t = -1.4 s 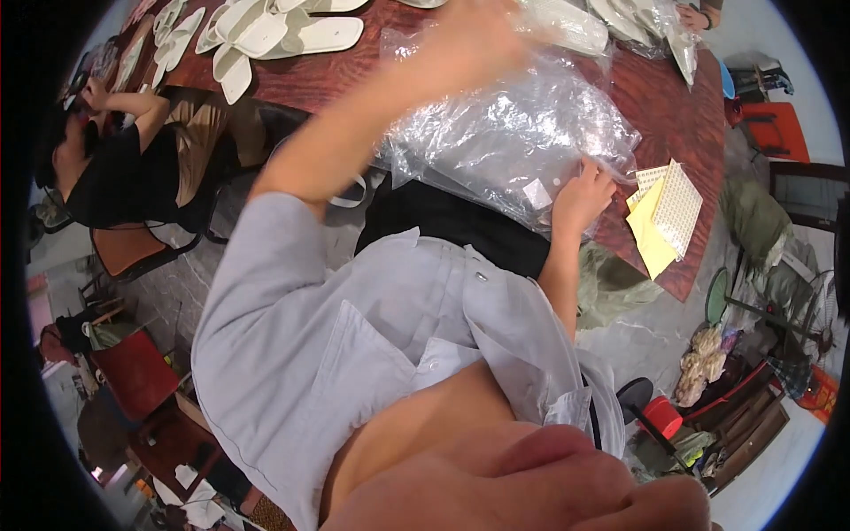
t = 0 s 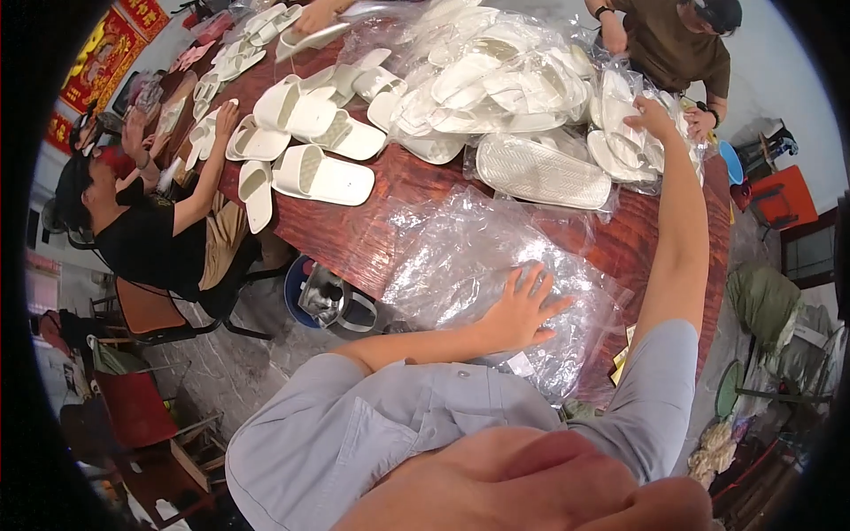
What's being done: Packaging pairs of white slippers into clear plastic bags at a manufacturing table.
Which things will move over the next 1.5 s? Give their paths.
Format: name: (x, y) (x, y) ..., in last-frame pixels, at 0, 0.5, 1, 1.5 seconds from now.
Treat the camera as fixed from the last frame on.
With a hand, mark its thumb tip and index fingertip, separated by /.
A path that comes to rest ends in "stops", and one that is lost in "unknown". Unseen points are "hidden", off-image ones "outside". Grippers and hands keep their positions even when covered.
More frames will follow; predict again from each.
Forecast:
pair of white slippers in a clear plastic bag: (637, 117) (681, 177) (578, 394) (519, 330)
left hand: (554, 336)/(575, 300) (562, 325)/(584, 289) (579, 308)/(589, 274) (546, 244)/(555, 218)
right hand: (627, 123)/(635, 105) (739, 110)/(731, 99) (670, 284)/(673, 295) (633, 296)/(631, 282)

